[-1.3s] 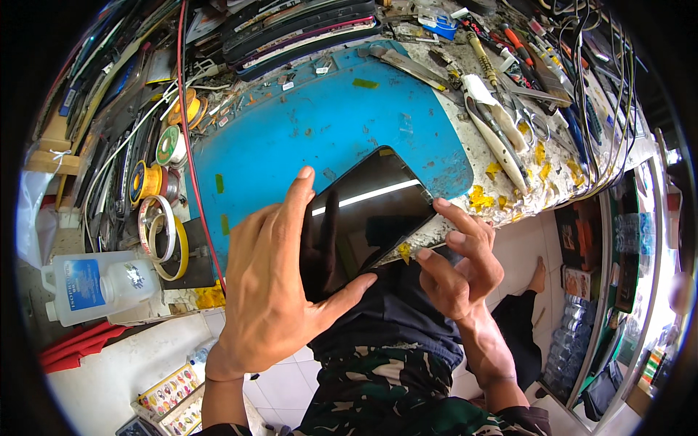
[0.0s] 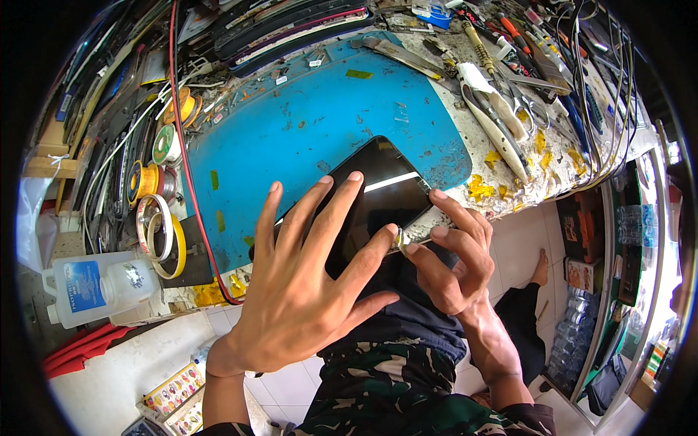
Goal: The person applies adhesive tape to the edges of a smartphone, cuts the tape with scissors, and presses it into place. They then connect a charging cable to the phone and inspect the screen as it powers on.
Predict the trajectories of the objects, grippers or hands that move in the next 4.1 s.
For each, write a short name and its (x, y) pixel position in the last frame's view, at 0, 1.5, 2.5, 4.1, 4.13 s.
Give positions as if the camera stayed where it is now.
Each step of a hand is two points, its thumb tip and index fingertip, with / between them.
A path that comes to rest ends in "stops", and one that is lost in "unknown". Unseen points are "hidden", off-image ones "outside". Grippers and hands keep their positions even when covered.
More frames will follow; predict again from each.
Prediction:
black smartphone: (365, 202) (223, 302) (205, 261) (315, 295) (320, 303)
left hand: (380, 298)/(387, 231) (318, 368)/(214, 252) (283, 283)/(242, 223) (223, 197)/(395, 242) (238, 204)/(405, 266)
right hand: (407, 248)/(407, 248) (351, 283)/(356, 245) (337, 297)/(333, 267) (432, 289)/(394, 233) (437, 281)/(388, 228)

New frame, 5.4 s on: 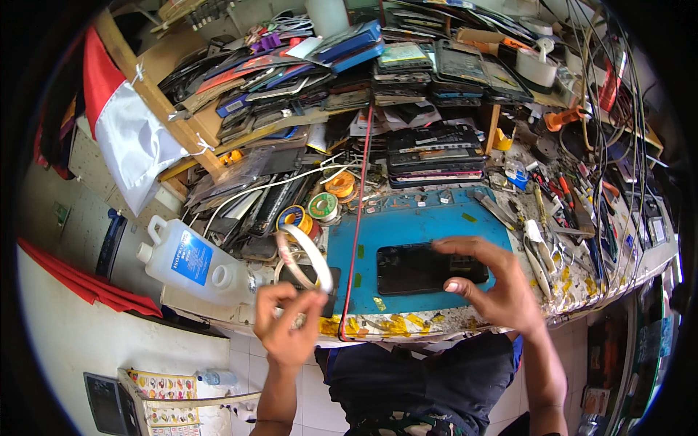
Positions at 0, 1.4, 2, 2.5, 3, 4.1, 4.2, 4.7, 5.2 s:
white tape roll: (304, 259) (456, 345) (452, 347) (452, 349) (450, 351) (455, 347) (455, 346) (466, 346) (475, 361)
left hand: (319, 298)/(315, 291) (438, 355)/(462, 360) (435, 363)/(460, 372) (435, 364)/(460, 375) (436, 368)/(459, 377) (438, 359)/(454, 338) (439, 359)/(455, 334) (453, 382)/(483, 366) (465, 397)/(477, 336)
right hand: (443, 297)/(440, 244) (469, 376)/(461, 366) (477, 369)/(464, 368) (477, 372)/(465, 372) (471, 370)/(462, 368) (472, 366)/(481, 353) (472, 366)/(481, 354) (472, 352)/(484, 339) (483, 329)/(486, 325)

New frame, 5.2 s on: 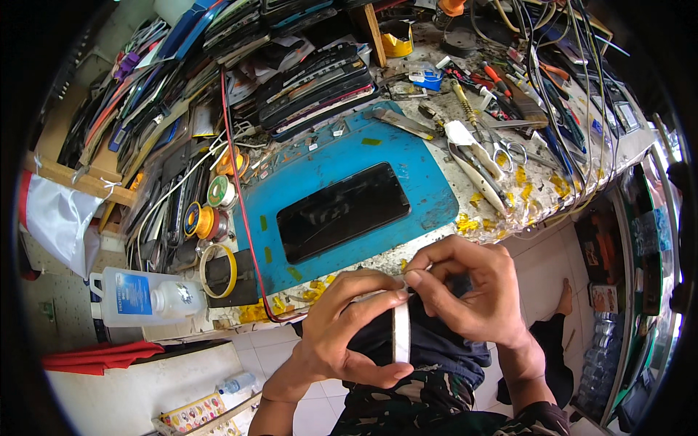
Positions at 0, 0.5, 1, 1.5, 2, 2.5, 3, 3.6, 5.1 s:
black smartphone: (344, 213) (344, 213) (344, 213) (344, 213) (344, 213) (344, 213) (344, 213) (344, 213) (358, 249)
white tape roll: (400, 330) (388, 333) (379, 343) (349, 376) (360, 386) (282, 324) (202, 241) stops
small metal scissors: (503, 149) (503, 149) (510, 143) (453, 357) (424, 376) (501, 283) (525, 144) (511, 146) (511, 146)
small piece of clear tape: hidden (409, 281) (395, 296) (373, 342) (385, 356) hidden hidden (371, 324) (404, 300)
left hand: (417, 365)/(403, 291) (395, 363)/(389, 287) (377, 397)/(369, 266) (355, 411)/(382, 297) (369, 426)/(406, 317) (302, 349)/(258, 273) (231, 240)/(178, 213) (392, 394)/(393, 274) (359, 313)/(273, 247)
right hand: (414, 278)/(417, 272) (432, 262)/(435, 257) (522, 150)/(520, 128) (447, 398)/(423, 348) (425, 406)/(410, 365) (500, 276)/(488, 252) (541, 149)/(535, 130) (387, 333)/(386, 319) (410, 293)/(406, 288)

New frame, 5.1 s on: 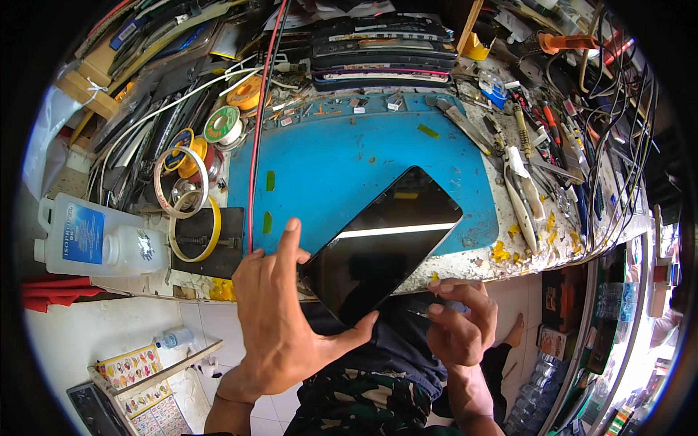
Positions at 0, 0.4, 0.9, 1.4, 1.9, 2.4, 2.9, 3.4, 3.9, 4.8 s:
black smartphone: (380, 244) (382, 244) (384, 243) (384, 243) (379, 248) (369, 268) (362, 299) (352, 288) (350, 257) (354, 255)
small piece of clear tape: (420, 314) (395, 301) (393, 300) (395, 298) (395, 299) hidden hidden hidden hidden hidden
left hand: (362, 316)/(286, 218) (369, 320)/(316, 233) (375, 324)/(381, 280) (376, 324)/(386, 288) (369, 323)/(286, 263) (402, 354)/(245, 252) (412, 403)/(341, 316) (395, 406)/(365, 280) (423, 354)/(338, 197) (253, 343)/(188, 189)
right hand: (422, 305)/(433, 305) (403, 301)/(403, 300) (405, 302)/(399, 300) (405, 304)/(398, 302) (402, 312)/(406, 304) (389, 315)/(405, 294) (389, 324)/(398, 321) (399, 342)/(404, 322) (391, 296)/(416, 268) (381, 322)/(372, 147)

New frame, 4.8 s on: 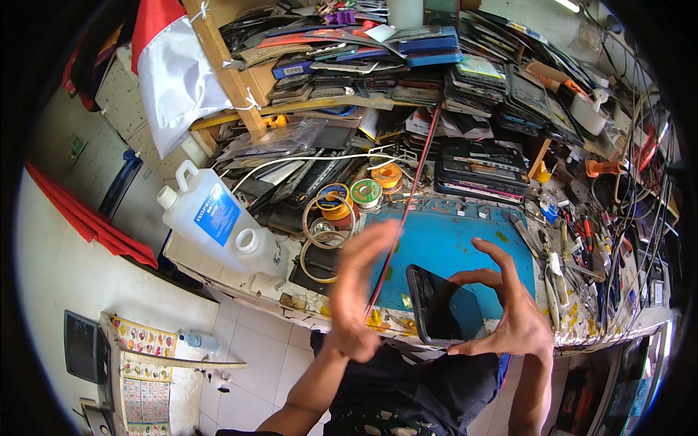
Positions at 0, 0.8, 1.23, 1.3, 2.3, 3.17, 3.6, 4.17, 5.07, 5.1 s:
black smartphone: (445, 305) (459, 277) stops
white tape roll: (328, 221) (376, 253) (477, 330) (477, 333) (455, 342) (459, 338) (455, 335) (455, 367) (460, 386) (459, 385)
left hand: (402, 326)/(382, 232) (385, 289)/(385, 285) (414, 410)/(401, 369) (425, 411)/(396, 355) (453, 351)/(475, 345) (462, 359)/(472, 310) (449, 364)/(475, 299) (445, 406)/(467, 392) (447, 426)/(470, 354) (446, 427)/(470, 354)
right hand: (451, 351)/(475, 242) (455, 310)/(455, 261) (503, 351)/(494, 325) (502, 356)/(494, 330) (469, 370)/(465, 360) (474, 364)/(476, 348) (472, 366)/(486, 352) (473, 371)/(478, 360) (515, 338)/(519, 335) (533, 326)/(536, 324)

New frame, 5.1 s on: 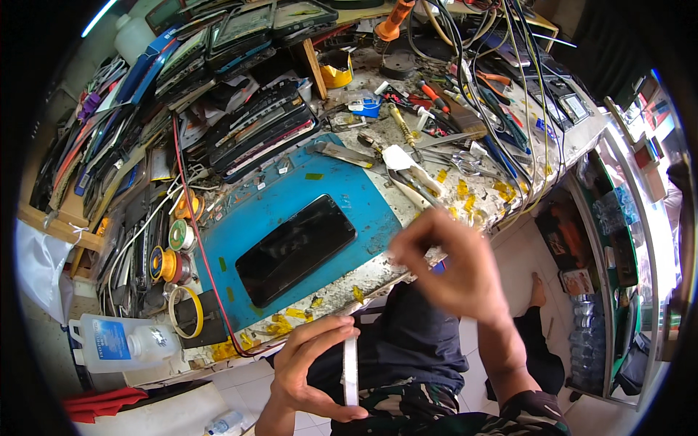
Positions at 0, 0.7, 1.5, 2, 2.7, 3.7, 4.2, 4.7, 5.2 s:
white tape roll: (350, 368) (312, 394) (302, 413) (301, 412) (303, 412) (273, 416) (259, 411) (290, 414) (180, 317)
small metal scissors: (464, 161) (494, 218) (385, 396) (385, 392) (381, 394) (463, 156) (444, 165) stops
small piece of clear tape: hidden (323, 348) (322, 377) (323, 376) (328, 375) (303, 357) (340, 381) (357, 407) (391, 317)
left hand: (377, 409)/(343, 329) outside/(302, 313) outside/(325, 326) outside/(325, 328) outside/(320, 328) outside/(302, 376) (173, 382)/(302, 409) (219, 376)/(345, 414) (205, 332)/(164, 295)
right hand: (402, 253)/(404, 248) (481, 242)/(466, 209) (398, 418)/(366, 388) (397, 414)/(370, 387) (393, 413)/(368, 388) (478, 150)/(467, 137) (370, 383)/(351, 375) (384, 401)/(367, 398) (396, 316)/(400, 306)

